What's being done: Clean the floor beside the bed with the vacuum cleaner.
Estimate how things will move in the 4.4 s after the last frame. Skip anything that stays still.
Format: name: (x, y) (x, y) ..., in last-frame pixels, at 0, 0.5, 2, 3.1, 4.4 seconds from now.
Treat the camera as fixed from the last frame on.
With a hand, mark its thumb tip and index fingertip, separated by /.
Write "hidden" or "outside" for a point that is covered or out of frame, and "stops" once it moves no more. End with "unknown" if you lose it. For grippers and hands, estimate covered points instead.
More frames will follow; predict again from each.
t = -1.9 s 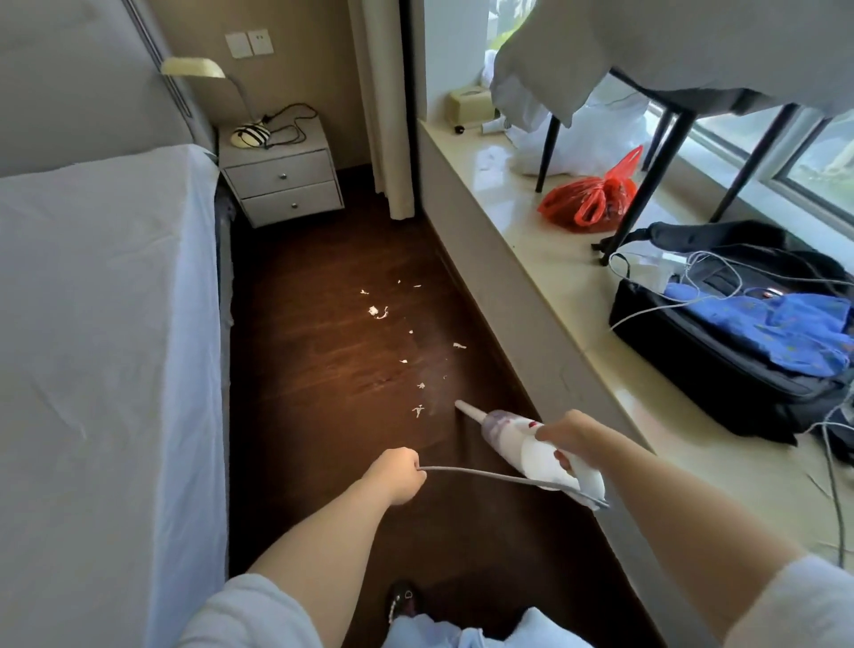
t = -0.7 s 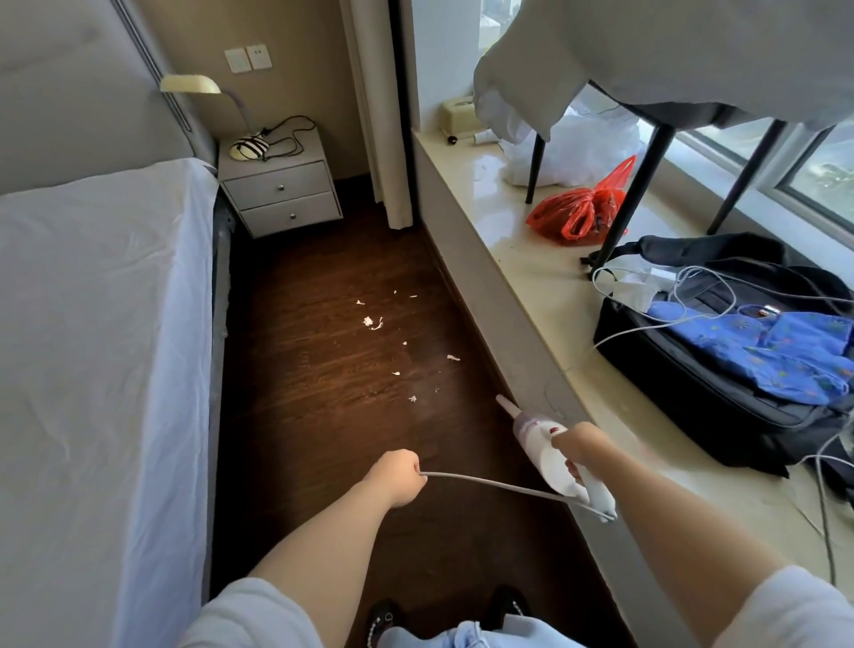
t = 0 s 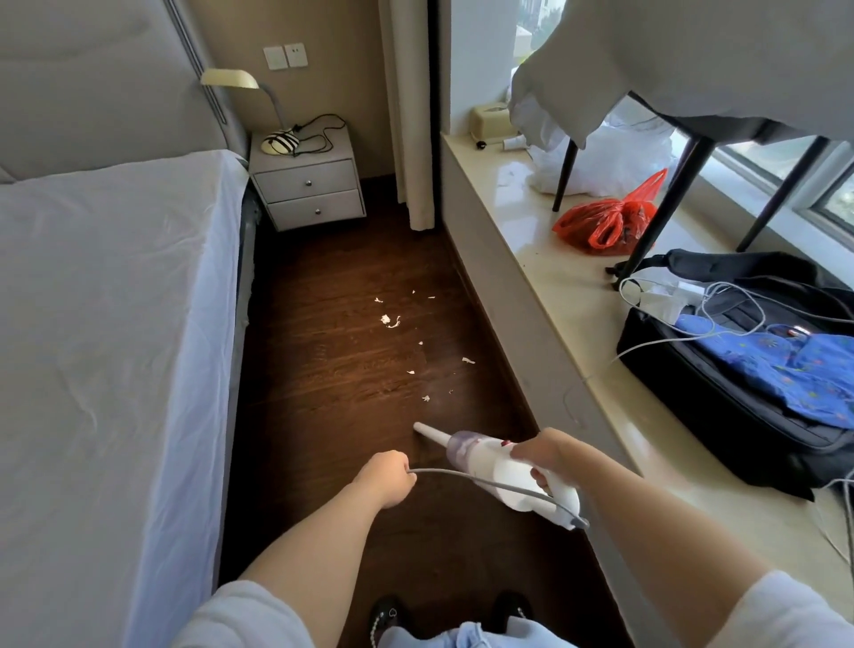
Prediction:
white handheld vacuum cleaner: (504, 470) (507, 465) (473, 459) (576, 451) (500, 406)
grey vacuum power cord: (491, 482) (494, 482) (455, 471) (527, 480) (473, 422)
left hand: (412, 469)/(409, 474) (415, 472)/(411, 479) (379, 473)/(377, 478) (448, 485)/(444, 489) (399, 416)/(397, 422)
right hand: (511, 448)/(526, 465) (517, 440)/(531, 458) (483, 443)/(492, 451) (577, 448)/(588, 457) (516, 393)/(520, 406)

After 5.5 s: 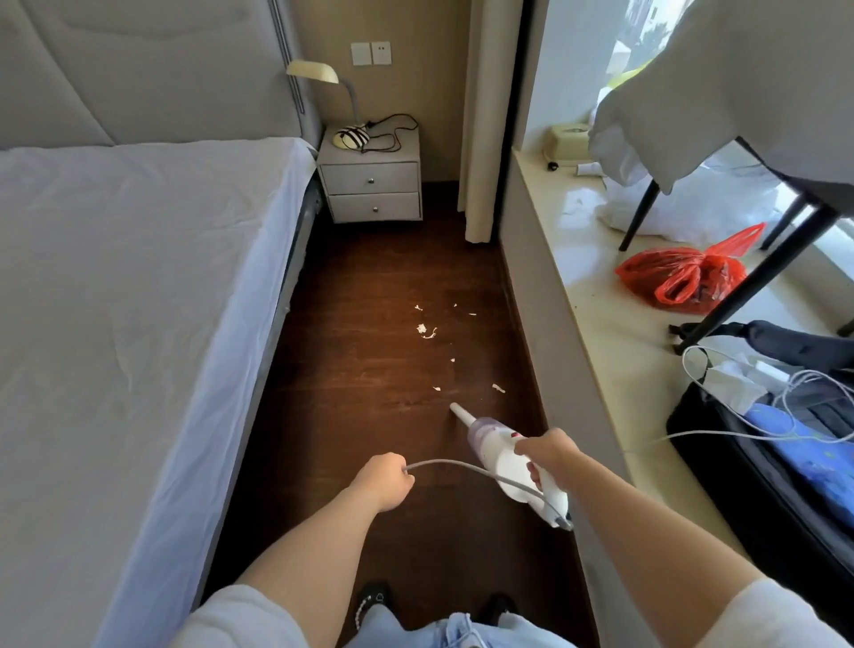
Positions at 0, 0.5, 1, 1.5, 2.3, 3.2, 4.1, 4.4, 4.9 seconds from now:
white handheld vacuum cleaner: (510, 460) (406, 452) (455, 448) (550, 451) (462, 442) (415, 432) (508, 424) (539, 418) (500, 421)
grey vacuum power cord: (486, 472) (387, 466) (433, 453) (497, 466) (442, 445) (377, 444) (475, 431) (492, 429) (484, 420)
left hand: (409, 470)/(405, 475) (314, 477)/(312, 486) (360, 453)/(359, 456) (420, 454)/(417, 458) (370, 450)/(369, 453) (302, 447)/(303, 449) (402, 417)/(401, 422) (422, 410)/(419, 414) (416, 411)/(414, 416)
right hand: (515, 445)/(528, 452) (414, 440)/(426, 448) (468, 432)/(478, 440) (562, 440)/(566, 451) (467, 417)/(479, 430) (413, 417)/(426, 426) (515, 412)/(520, 423) (548, 414)/(549, 416) (510, 399)/(516, 412)

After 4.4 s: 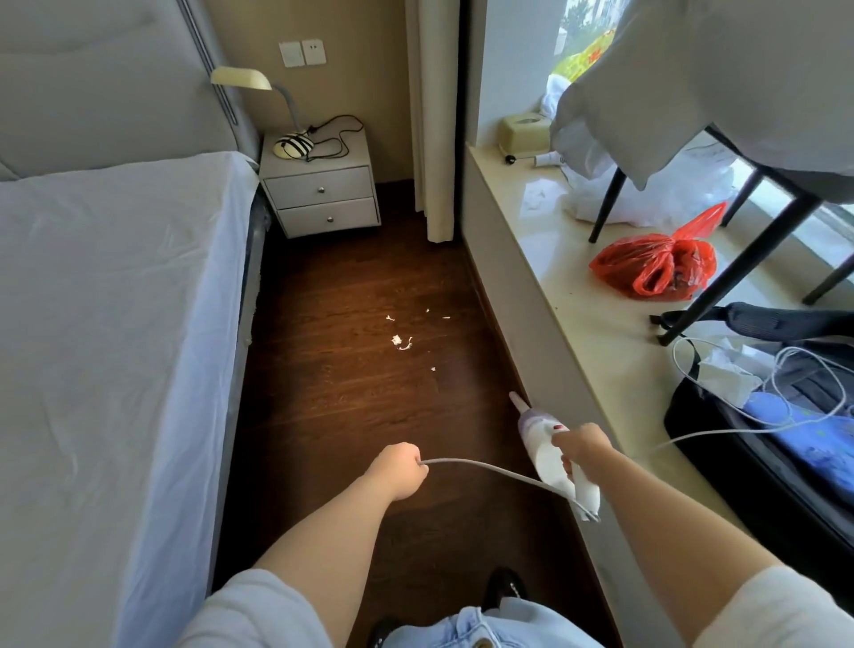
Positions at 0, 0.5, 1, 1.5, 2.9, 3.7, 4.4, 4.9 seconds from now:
white handheld vacuum cleaner: (550, 452) (510, 462) (537, 462) (569, 435) (308, 421) (440, 374) (483, 352) (420, 365)
grey vacuum power cord: (502, 470) (491, 461) (513, 470) (527, 469) (293, 440) (414, 382) (440, 374) (409, 374)
left hand: (423, 461)/(420, 464) (416, 462)/(414, 466) (434, 461)/(431, 463) (448, 467)/(444, 473) (218, 470)/(218, 484) (341, 380)/(339, 388) (368, 369)/(367, 375) (343, 377)/(341, 384)
right hand: (558, 444)/(562, 450) (517, 435)/(525, 449) (551, 443)/(558, 457) (572, 434)/(583, 444) (310, 410)/(326, 414) (448, 364)/(453, 367) (483, 344)/(490, 351) (429, 348)/(439, 357)

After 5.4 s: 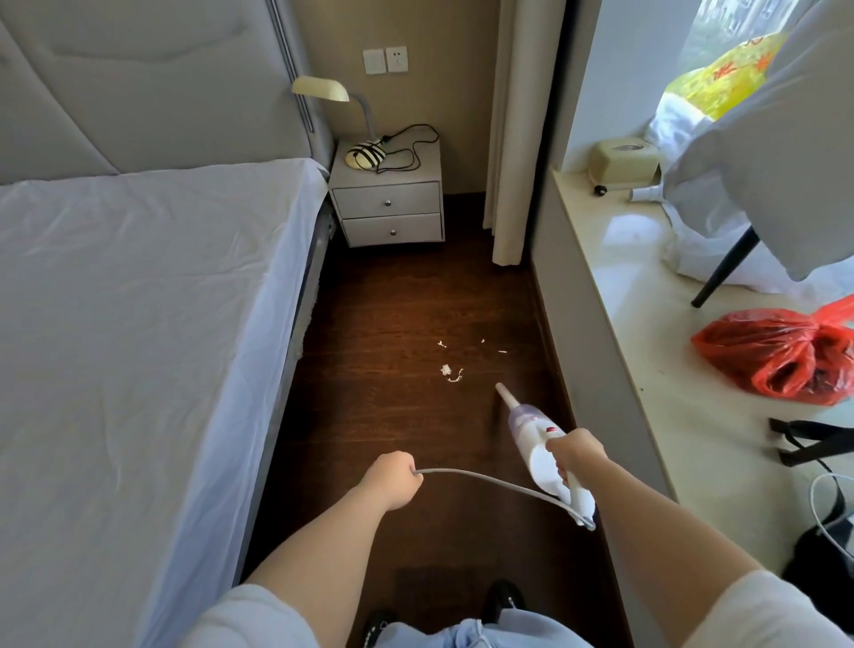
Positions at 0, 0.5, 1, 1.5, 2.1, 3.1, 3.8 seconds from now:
white handheld vacuum cleaner: (542, 449) (596, 461) (507, 466) (380, 453) (338, 443) (402, 431) (371, 415)
grey vacuum power cord: (499, 482) (541, 488) (490, 479) (356, 483) (313, 474) (391, 439) (363, 443)
left hand: (419, 469)/(416, 472) (457, 475)/(453, 480) (414, 467)/(411, 470) (278, 502)/(274, 517) (237, 492)/(235, 505) (321, 447)/(319, 460) (294, 464)/(292, 475)
right hand: (551, 445)/(559, 454) (598, 456)/(602, 463) (512, 452)/(525, 462) (383, 444)/(397, 450) (337, 438)/(357, 441) (405, 417)/(425, 418) (377, 408)/(393, 408)

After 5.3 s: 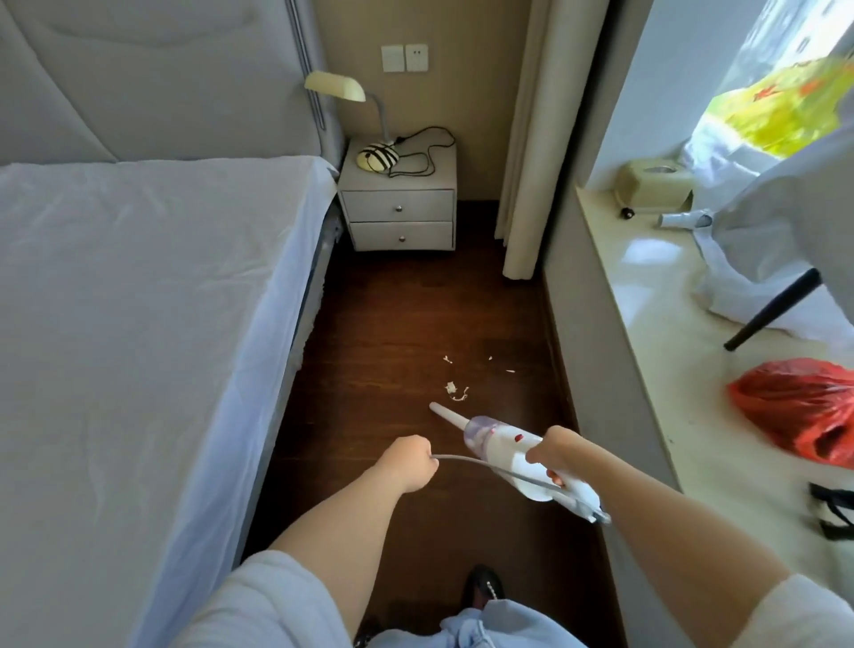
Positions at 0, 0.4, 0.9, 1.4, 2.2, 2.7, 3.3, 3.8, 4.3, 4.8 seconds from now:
white handheld vacuum cleaner: (518, 457) (517, 448) (542, 465) (532, 454) (498, 440) (581, 453) (620, 457) (544, 410) (449, 377) (474, 377)
grey vacuum power cord: (507, 470) (498, 478) (529, 479) (503, 481) (484, 467) (557, 467) (569, 488) (502, 445) (420, 399) (443, 387)
left hand: (434, 454)/(429, 460) (423, 465)/(417, 468) (457, 450)/(453, 456) (427, 458)/(422, 462) (411, 452)/(407, 457) (480, 441)/(475, 445) (486, 453)/(479, 456) (425, 425)/(420, 429) (354, 379)/(351, 387) (380, 362)/(379, 366)
right hand: (530, 459)/(541, 460) (529, 455)/(534, 459) (556, 460)/(568, 467) (540, 454)/(552, 463) (505, 441)/(522, 441) (595, 455)/(595, 458) (623, 454)/(629, 471) (545, 403)/(560, 418) (452, 371)/(471, 378) (482, 375)/(491, 385)

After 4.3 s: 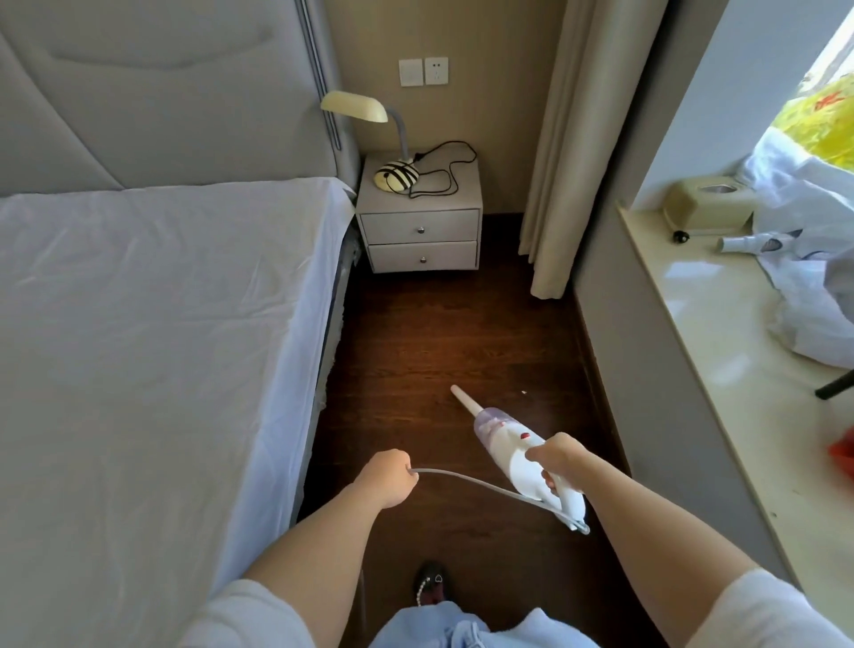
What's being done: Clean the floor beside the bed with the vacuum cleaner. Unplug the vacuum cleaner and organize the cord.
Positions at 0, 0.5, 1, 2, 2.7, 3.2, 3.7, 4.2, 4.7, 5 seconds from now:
white handheld vacuum cleaner: (520, 454) (550, 454) (596, 444) (615, 393) (639, 444) (533, 575) (663, 534) (751, 497) (612, 581) outside
grey vacuum power cord: (494, 488) (520, 473) (554, 467) (581, 431) (604, 499) (520, 608) (649, 560) (698, 541) outside outside
left hand: (414, 466)/(409, 472) (442, 442)/(439, 444) (473, 430)/(470, 430) (504, 418)/(497, 424) (514, 502)/(507, 510) (435, 640)/outside (551, 570)/(543, 576) (649, 579)/(635, 578) (658, 614)/(608, 587) outside
right hand: (527, 450)/(544, 454) (562, 456)/(570, 463) (603, 440)/(617, 453) (625, 387)/(634, 399) (639, 438)/(648, 451) (540, 551)/(554, 554) (680, 513)/(678, 511) (727, 473)/(743, 480) (574, 551)/(582, 565) outside

